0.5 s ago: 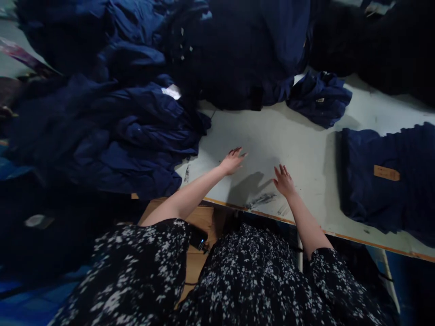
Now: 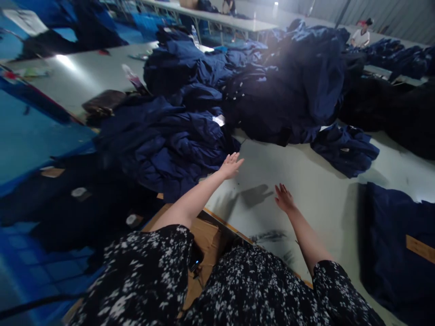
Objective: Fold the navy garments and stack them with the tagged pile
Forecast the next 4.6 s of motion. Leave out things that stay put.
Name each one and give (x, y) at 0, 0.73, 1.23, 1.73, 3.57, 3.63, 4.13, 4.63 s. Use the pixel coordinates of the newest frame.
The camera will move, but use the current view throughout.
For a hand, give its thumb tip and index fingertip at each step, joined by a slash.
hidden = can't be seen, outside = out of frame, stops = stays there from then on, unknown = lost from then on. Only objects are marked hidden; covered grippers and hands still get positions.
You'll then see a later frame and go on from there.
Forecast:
navy hooded sweatshirt: hidden (201, 132) (201, 137) (217, 158) (283, 187) (283, 188) (278, 187) (286, 190)
left hand: (237, 173)/(244, 160) (223, 139)/(215, 125) (217, 137)/(218, 138) (266, 191)/(272, 189) (252, 188)/(249, 189) (258, 188)/(256, 188) (266, 188)/(266, 178) (250, 178)/(253, 172)
right hand: (278, 198)/(275, 186) (277, 195)/(274, 186) (279, 189)/(276, 186) (256, 164)/(257, 162) (316, 218)/(314, 216) (313, 216)/(311, 213) (305, 215)/(303, 218) (331, 206)/(327, 203)

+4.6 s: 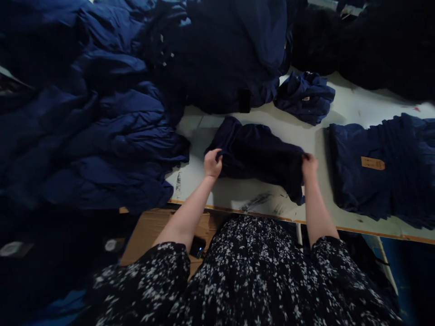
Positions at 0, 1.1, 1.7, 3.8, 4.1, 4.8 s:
navy hooded sweatshirt: (258, 156) (249, 157) (251, 155) (258, 151) (260, 153) (262, 162)
left hand: (219, 157)/(221, 150) (243, 180)/(248, 172) (225, 158)/(227, 151) (251, 161)/(250, 149) (257, 151)/(255, 137) (237, 161)/(233, 157)
right hand: (302, 156)/(298, 155) (278, 166)/(276, 164) (276, 167)/(275, 163) unknown

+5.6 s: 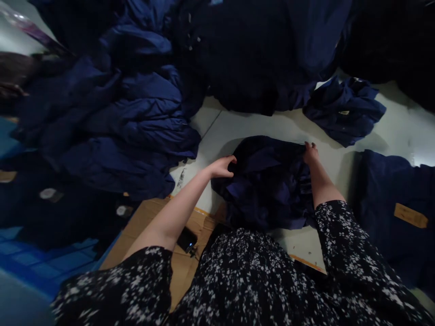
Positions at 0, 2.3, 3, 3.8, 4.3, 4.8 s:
navy hooded sweatshirt: (266, 184) (273, 167) (265, 165) (267, 162) (272, 165) (271, 165)
left hand: (231, 173)/(236, 165) (216, 93)/(209, 99) (250, 114)/(250, 106) (226, 145)/(229, 141) (210, 164)/(212, 159) (222, 160)/(221, 158)
right hand: (304, 153)/(303, 144) (365, 152)/(368, 152) (316, 143)/(317, 136) (282, 177)/(279, 170) (247, 198)/(236, 190) unknown

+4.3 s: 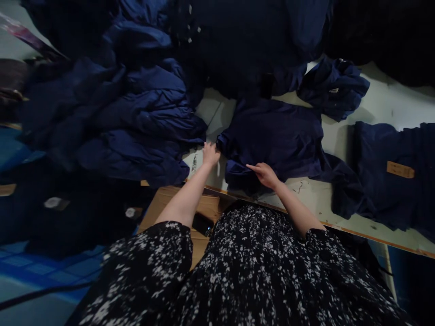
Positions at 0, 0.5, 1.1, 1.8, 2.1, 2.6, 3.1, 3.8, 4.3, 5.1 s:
navy hooded sweatshirt: (275, 142) (274, 144) (277, 142) (275, 143) (275, 143) (276, 147) (271, 149) (269, 152) (264, 147) (261, 149)
left hand: (217, 150)/(218, 145) (229, 144)/(226, 144) (210, 116)/(203, 109) (222, 142)/(220, 145) (222, 144)/(221, 150) (231, 155)/(223, 150) (228, 159)/(222, 165) (229, 164)/(223, 169) (225, 173)/(220, 176) (217, 172)/(212, 177)

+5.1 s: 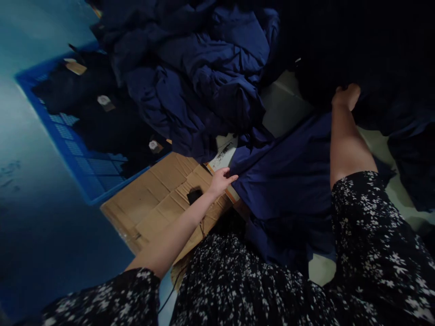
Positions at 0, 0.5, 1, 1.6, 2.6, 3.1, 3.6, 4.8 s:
navy hooded sweatshirt: (302, 181) (311, 185) (315, 186) (304, 179) (307, 179) (309, 180) (310, 168) (307, 171)
left hand: (242, 175)/(233, 175) (247, 137)/(241, 137) (249, 146)/(252, 135) (295, 180)/(300, 172) (314, 219)/(320, 220) (319, 246)/(324, 246) (351, 210)/(355, 212) (326, 227)/(341, 217)
right hand: (340, 91)/(341, 90) (286, 154)/(281, 147) (266, 170)/(271, 154) (310, 213)/(313, 199) outside (345, 256)/(337, 243) (325, 242)/(319, 251) (322, 250)/(327, 238)

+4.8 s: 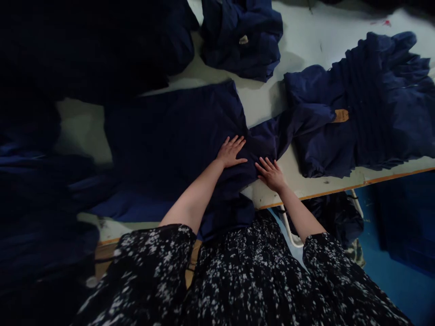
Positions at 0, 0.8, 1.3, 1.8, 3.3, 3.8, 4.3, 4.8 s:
navy hooded sweatshirt: (178, 149) (179, 155) (178, 154) (180, 153) (184, 155) (182, 153) (182, 149) (186, 154)
left hand: (246, 159)/(247, 141) (248, 156)/(245, 140) (250, 161)/(243, 139) (249, 159)/(245, 140) (235, 174)/(238, 174) (241, 139)/(237, 140) (244, 131)/(244, 132) (226, 145)/(227, 138)
right hand: (257, 173)/(253, 163) (304, 116)/(301, 126) (312, 131)/(318, 127) (327, 107)/(324, 110) (260, 172)/(254, 166) (265, 171)/(261, 168) (262, 171)/(261, 170) (264, 170)/(256, 160)

